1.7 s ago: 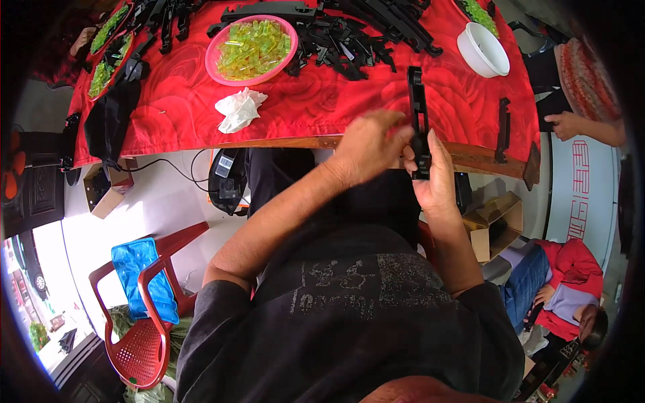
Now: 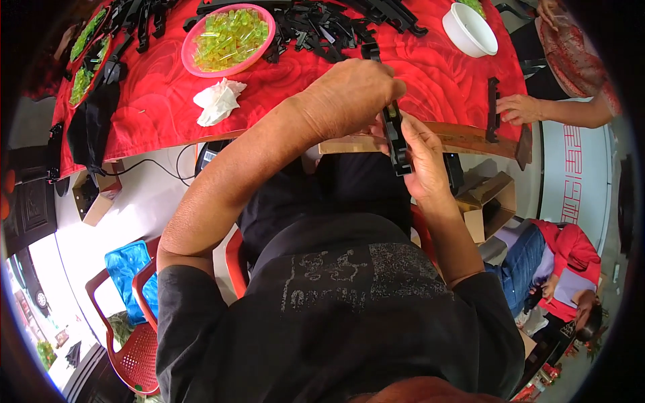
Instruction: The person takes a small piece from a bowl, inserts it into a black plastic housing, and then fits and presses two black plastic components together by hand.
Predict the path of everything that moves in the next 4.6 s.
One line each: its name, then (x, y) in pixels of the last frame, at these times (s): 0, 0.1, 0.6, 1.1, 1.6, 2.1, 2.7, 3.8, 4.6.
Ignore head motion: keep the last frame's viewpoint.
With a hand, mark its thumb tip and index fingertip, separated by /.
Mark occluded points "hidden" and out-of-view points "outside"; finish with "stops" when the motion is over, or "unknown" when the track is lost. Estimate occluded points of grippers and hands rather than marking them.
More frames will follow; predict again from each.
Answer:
long black plastic housing: (389, 109) (389, 108) (391, 106) (397, 107) (400, 107) (400, 108) (389, 111) (395, 109) (390, 122)
left hand: (379, 102)/(385, 95) (379, 105)/(384, 96) (386, 100)/(387, 94) (388, 111)/(396, 95) (389, 119)/(387, 97) (389, 113)/(402, 84) (380, 101)/(383, 91) (390, 111)/(397, 95) (390, 128)/(379, 124)
right hand: (406, 118)/(391, 108) (407, 118)/(389, 110) (409, 116)/(391, 114) (402, 122)/(394, 116) (408, 121)/(400, 114) (401, 122)/(398, 111) (400, 124)/(386, 118) (393, 118)/(394, 113) (414, 141)/(407, 126)

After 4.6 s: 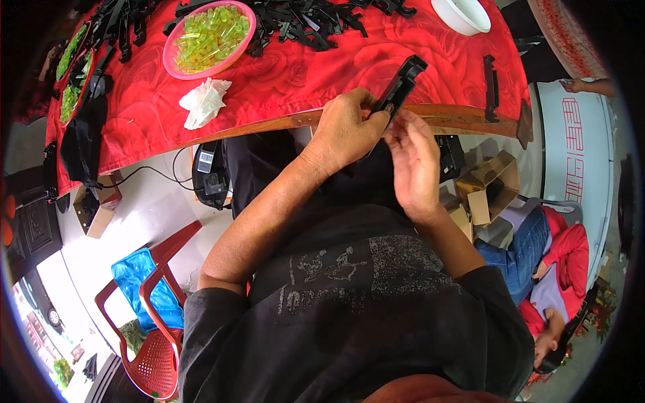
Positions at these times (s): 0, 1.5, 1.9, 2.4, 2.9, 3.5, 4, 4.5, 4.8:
long black plastic housing: (385, 107) (387, 118) (388, 118) (385, 117) (391, 119) (401, 112) (400, 111) (398, 115) (402, 116)
small yellow-green vial: (388, 109) (388, 120) (388, 121) (390, 121) (391, 122) hidden hidden (397, 123) hidden
left hand: (385, 113)/(374, 110) (380, 125)/(378, 115) (381, 133)/(376, 123) (384, 120)/(375, 122) (378, 132)/(377, 120) (392, 156)/(400, 118) (390, 149)/(401, 118) (390, 151)/(394, 135) (394, 152)/(401, 128)
right hand: (411, 125)/(402, 110) (412, 99)/(406, 105) (409, 100)/(401, 104) (405, 101)/(397, 105) (412, 98)/(404, 100) (423, 91)/(413, 97) (424, 90)/(415, 98) (420, 93)/(409, 99) (423, 97)/(413, 104)

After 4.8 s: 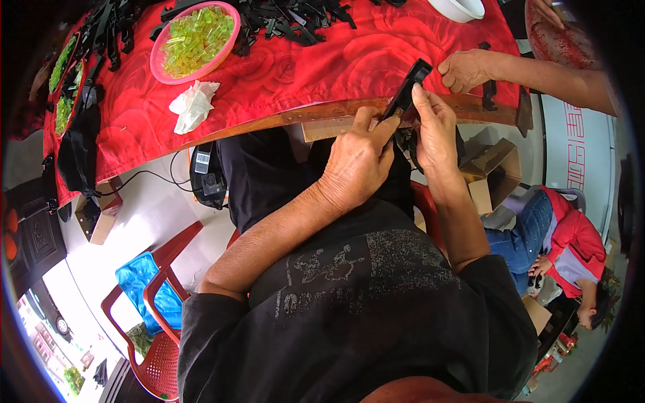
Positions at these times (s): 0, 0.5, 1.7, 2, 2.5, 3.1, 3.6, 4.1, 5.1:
long black plastic housing: (396, 108) (394, 105) (407, 102) (407, 105) (399, 101) (397, 101) (387, 115) (389, 120) (402, 116)
small yellow-green vial: hidden hidden (408, 102) (409, 104) (400, 101) (398, 101) (390, 113) hidden hidden
small black plastic cover: hidden hidden hidden hidden (305, 48) (383, 95) (386, 109) (384, 112) (399, 115)
left hand: (388, 145)/(394, 120) (385, 143)/(394, 113) (330, 54)/(328, 49) (295, 42)/(297, 35) (296, 46)/(294, 44) (370, 100)/(368, 98) (373, 101)/(376, 97) (370, 106)/(374, 101) (382, 104)/(388, 101)
right hand: (417, 87)/(407, 95) (413, 81)/(404, 92) (424, 90)/(411, 94) (426, 90)/(409, 94) (418, 85)/(395, 88) (415, 89)/(391, 90) (399, 101)/(381, 101) (401, 140)/(382, 111) (408, 126)/(407, 112)

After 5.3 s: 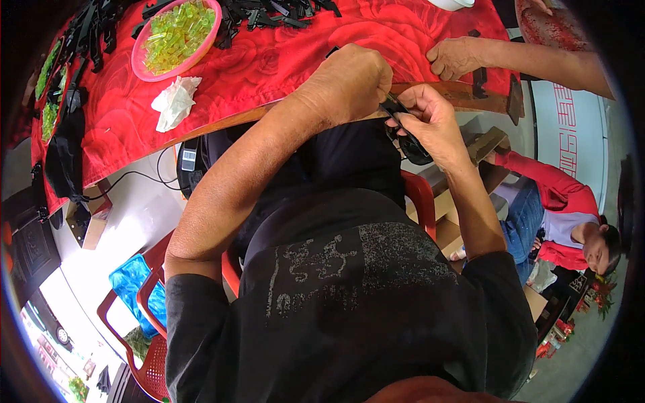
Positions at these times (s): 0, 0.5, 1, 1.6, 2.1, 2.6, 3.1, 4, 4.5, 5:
long black plastic housing: (391, 105) (391, 102) (390, 100) (395, 85) (393, 79) (394, 72) (394, 67) (385, 81) (392, 86) (389, 87)
small black plastic cover: (389, 104) (391, 101) (391, 100) (393, 81) (391, 70) (391, 65) (394, 63) (388, 78) (395, 84) (392, 85)
left hand: (372, 92)/(379, 89) (374, 86)/(376, 82) (375, 81)/(376, 71) (380, 83)/(369, 61) (389, 103)/(394, 74) (387, 99)/(397, 76) (386, 86)/(379, 62) (380, 88)/(378, 87) (383, 103)/(387, 92) (381, 105)/(383, 93)
right hand: (397, 114)/(399, 101) (395, 111)/(399, 103) (395, 108)/(397, 105) (396, 94)/(398, 91) (397, 85)/(400, 81) (397, 83)/(401, 78) (395, 76)/(402, 73) (435, 67)/(411, 57) (420, 59)/(392, 54) (419, 62)/(393, 58)

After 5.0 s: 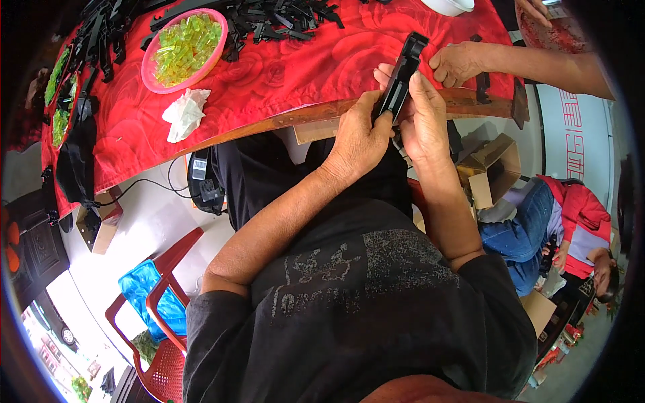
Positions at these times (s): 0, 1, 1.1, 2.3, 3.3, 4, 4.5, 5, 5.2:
left hand: (385, 115)/(387, 102) (386, 110)/(380, 104) (386, 110)/(380, 104) (394, 98)/(384, 97) (393, 97)/(386, 109) (397, 102)/(393, 107) (396, 110)/(394, 118) (393, 112)/(384, 123) (389, 106)/(374, 115)
right hand: (420, 71)/(395, 67) (415, 72)/(392, 69) (415, 72)/(392, 69) (434, 67)/(395, 56) (429, 75)/(387, 78) (430, 75)/(389, 79) (438, 82)/(395, 84) (429, 77)/(406, 67) (417, 80)/(421, 41)

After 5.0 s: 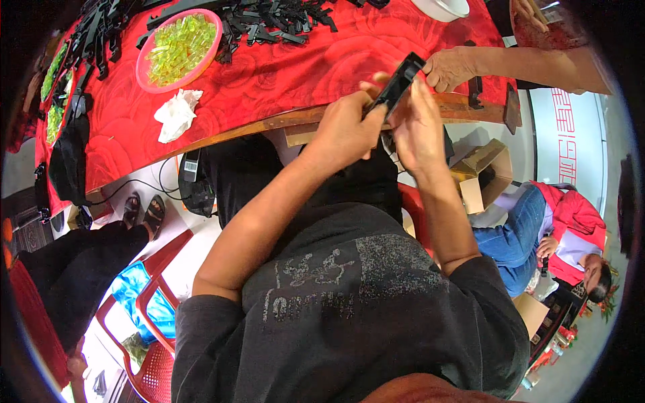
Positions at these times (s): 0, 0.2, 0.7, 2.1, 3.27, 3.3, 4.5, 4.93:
long black plastic housing: (379, 105) (377, 107) (381, 110) (380, 114) (367, 108) (367, 108) (379, 111) (383, 119)
small black plastic cover: hidden hidden hidden hidden (372, 110) (372, 109) (384, 113) (386, 120)
left hand: (384, 116)/(374, 126) (380, 109)/(365, 118) (386, 121)/(371, 119) (385, 121)/(371, 117) (357, 111)/(355, 97) (355, 112)/(353, 96) (363, 115)/(366, 110) (363, 122)/(367, 117)
right hand: (421, 81)/(399, 70) (409, 84)/(414, 45) (402, 110)/(387, 96) (401, 114)/(391, 103) (394, 109)/(391, 99) (394, 108)/(393, 99) (404, 114)/(401, 109) (404, 121)/(400, 116)

